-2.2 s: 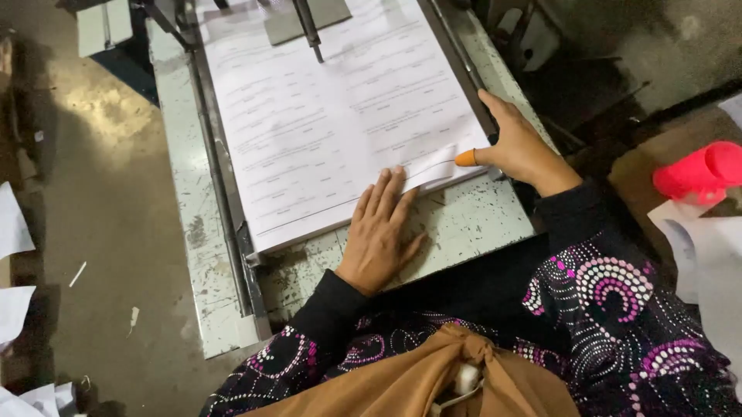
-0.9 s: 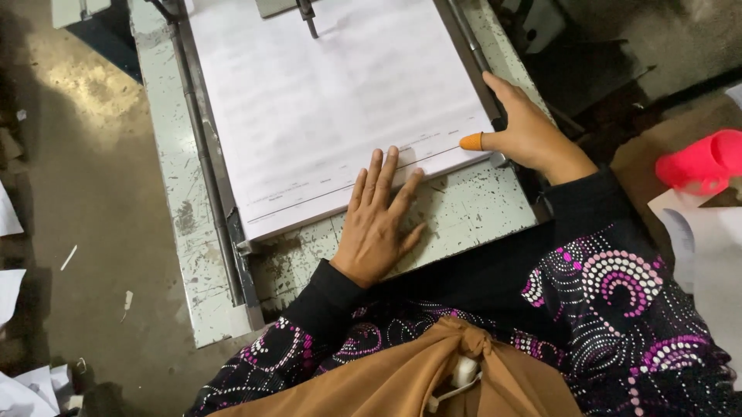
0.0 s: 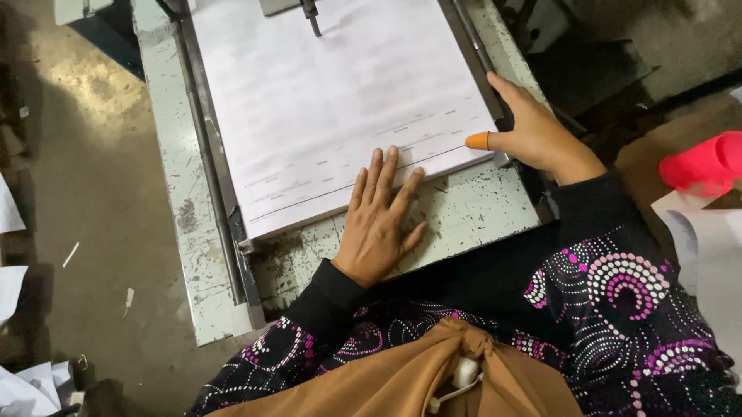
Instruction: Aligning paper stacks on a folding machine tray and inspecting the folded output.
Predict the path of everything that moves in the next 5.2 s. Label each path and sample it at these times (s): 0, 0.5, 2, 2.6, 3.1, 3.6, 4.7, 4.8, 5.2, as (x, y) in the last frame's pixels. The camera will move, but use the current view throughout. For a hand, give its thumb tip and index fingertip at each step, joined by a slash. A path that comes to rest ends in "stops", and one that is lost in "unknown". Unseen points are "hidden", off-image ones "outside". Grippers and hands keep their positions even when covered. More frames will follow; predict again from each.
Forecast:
right hand: (471, 143)/(492, 72) (467, 144)/(492, 73) (469, 149)/(499, 69) (462, 145)/(501, 68) (469, 145)/(495, 66) (452, 147)/(501, 70) (456, 144)/(505, 71) (456, 144)/(504, 72) (463, 144)/(503, 73)

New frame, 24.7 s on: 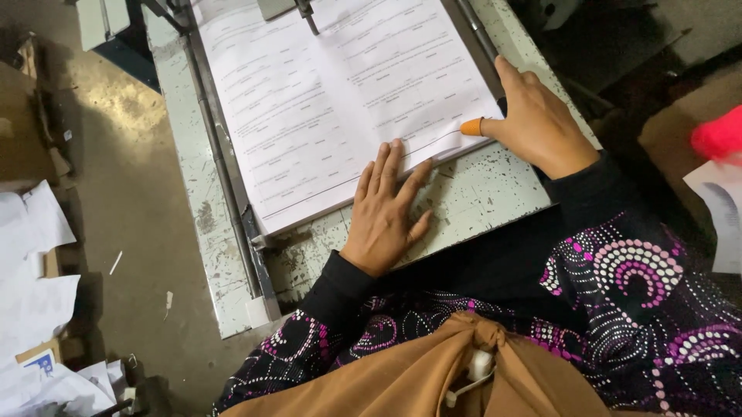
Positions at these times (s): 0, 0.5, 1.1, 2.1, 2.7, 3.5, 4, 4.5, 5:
right hand: (467, 125)/(501, 55) (468, 127)/(502, 55) (469, 129)/(499, 55) (461, 129)/(513, 42) (443, 126)/(511, 43) (454, 131)/(501, 51) (455, 129)/(501, 54) (452, 133)/(503, 53) (460, 130)/(502, 54)

